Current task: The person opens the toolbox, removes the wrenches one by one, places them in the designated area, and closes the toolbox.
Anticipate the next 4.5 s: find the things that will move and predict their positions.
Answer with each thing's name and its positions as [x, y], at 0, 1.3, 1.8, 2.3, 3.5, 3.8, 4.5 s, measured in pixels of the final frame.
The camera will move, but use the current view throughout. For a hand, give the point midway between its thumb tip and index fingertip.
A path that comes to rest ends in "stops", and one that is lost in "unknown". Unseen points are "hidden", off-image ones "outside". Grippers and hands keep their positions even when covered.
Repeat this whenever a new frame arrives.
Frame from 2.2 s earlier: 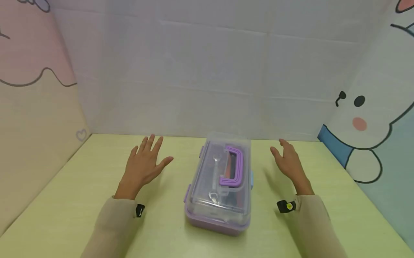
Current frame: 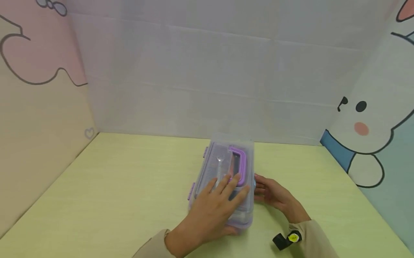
purple toolbox with clear lid: [225, 185] [225, 182] [224, 181] [225, 181] [224, 179] stops
left hand: [242, 211] [240, 202] [240, 202] [240, 201] [235, 194] [240, 198] [236, 194]

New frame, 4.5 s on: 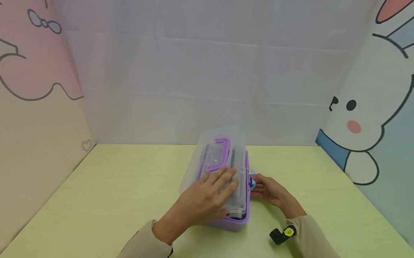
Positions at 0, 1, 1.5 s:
left hand: [232, 198] [215, 185] [191, 176]

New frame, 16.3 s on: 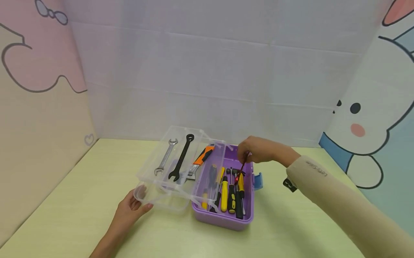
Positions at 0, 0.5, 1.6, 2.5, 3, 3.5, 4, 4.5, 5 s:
red combination wrench: [245, 161] [255, 161] [275, 163] [278, 171] [275, 177] [271, 185] [270, 188] stops
right hand: [243, 163] [254, 164] [267, 165] [273, 167] [269, 173] [265, 181] [266, 185] [267, 188] [268, 190]

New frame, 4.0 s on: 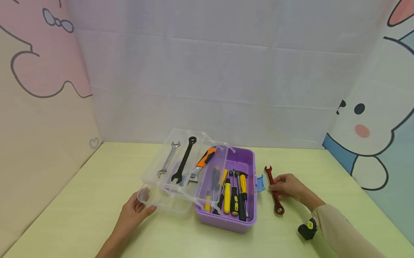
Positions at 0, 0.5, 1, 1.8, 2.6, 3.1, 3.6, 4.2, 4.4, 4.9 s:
right hand: [269, 187] [271, 190] [272, 193] [274, 191] [274, 184] [273, 178] [266, 167] [253, 161] [249, 160] [234, 159]

